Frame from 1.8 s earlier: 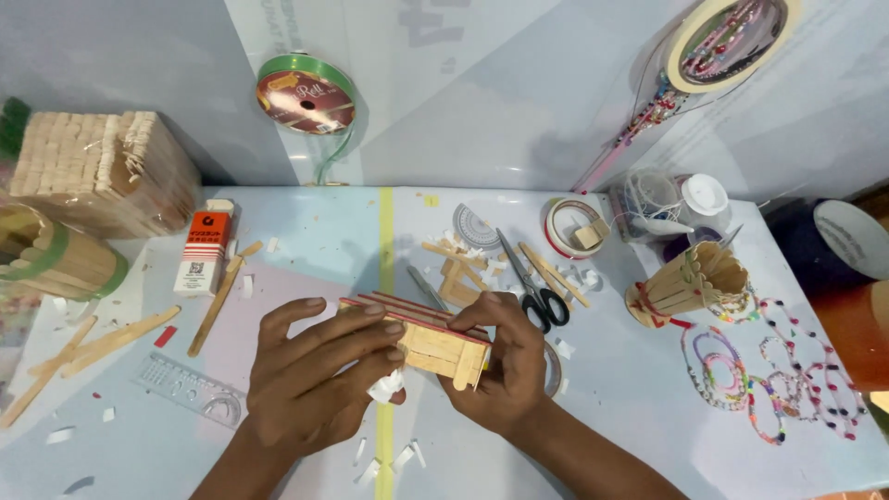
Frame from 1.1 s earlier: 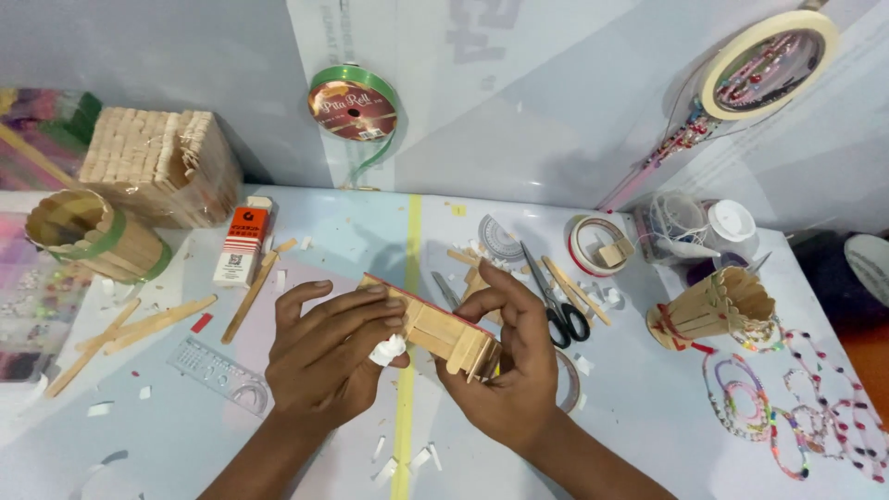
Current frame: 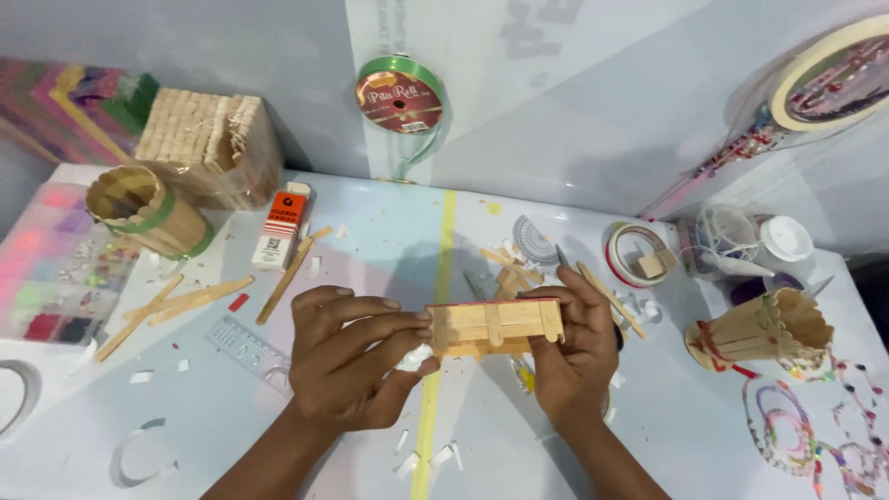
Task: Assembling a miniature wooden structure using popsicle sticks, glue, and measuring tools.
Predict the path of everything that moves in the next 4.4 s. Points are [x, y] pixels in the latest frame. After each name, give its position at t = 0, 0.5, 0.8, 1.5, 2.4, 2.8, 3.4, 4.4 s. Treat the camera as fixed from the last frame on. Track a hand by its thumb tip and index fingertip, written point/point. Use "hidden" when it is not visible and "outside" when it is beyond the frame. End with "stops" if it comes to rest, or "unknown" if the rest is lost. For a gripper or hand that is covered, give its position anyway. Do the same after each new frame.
shallow popsicle-stick tray with red edge: [495, 326] [478, 329] [459, 338] [418, 354] [420, 348] stops
yellow utility knife: [517, 365] [517, 365] [517, 365] [517, 365] [519, 328] [548, 347] [539, 371] [530, 369]
crumpled white paper wad: [414, 358] [410, 353] [436, 344] [423, 315] [437, 352] [442, 352] [439, 354] [447, 355]
left hand: [431, 356]/[422, 342] [426, 352]/[421, 340] [451, 342]/[440, 334] [437, 323]/[432, 312] [445, 361]/[453, 350] [451, 362]/[446, 364] [446, 365]/[438, 365] [456, 365]/[452, 354]
right hand: [532, 319]/[561, 274] [518, 321]/[550, 276] [487, 319]/[510, 283] [483, 351]/[496, 314] [499, 335]/[500, 313] [522, 368]/[509, 333] [501, 383]/[496, 363] [497, 379]/[489, 368]

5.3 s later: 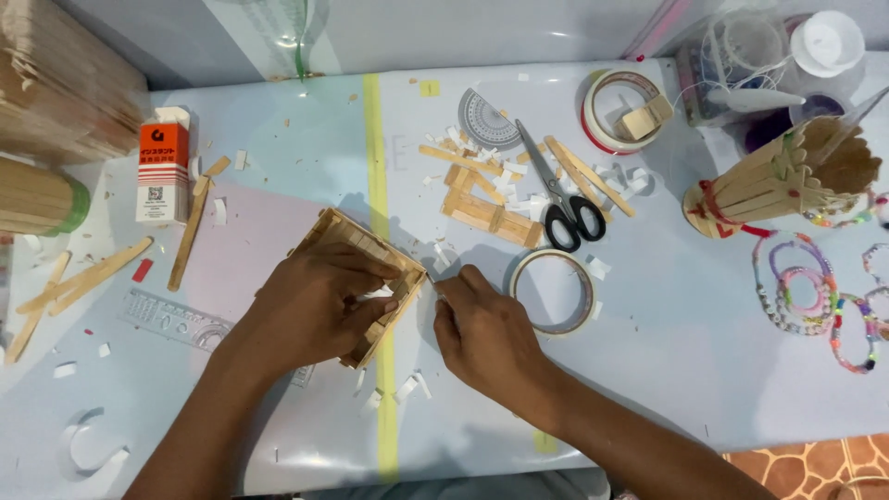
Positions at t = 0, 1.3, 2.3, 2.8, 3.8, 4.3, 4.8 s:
shallow popsicle-stick tray with red edge: [347, 286] [352, 289] [348, 288] [348, 287] [332, 282] [314, 255] [301, 282]
yellow utility knife: [446, 306] [451, 312] [448, 310] [445, 312] [492, 309] stops
crumpled white paper wad: [379, 290] [377, 294] [373, 294] [373, 294] [341, 339] [315, 375] [331, 409]
left hand: [389, 301]/[387, 287] [391, 305]/[386, 297] [383, 303]/[383, 293] [382, 303]/[375, 304] [419, 323]/[400, 328] [337, 381]/[334, 353] [344, 402]/[336, 385]
right hand: [447, 305]/[440, 295] [449, 309]/[441, 295] [446, 308]/[437, 298] [443, 308]/[436, 298] [466, 269]/[464, 246] stops

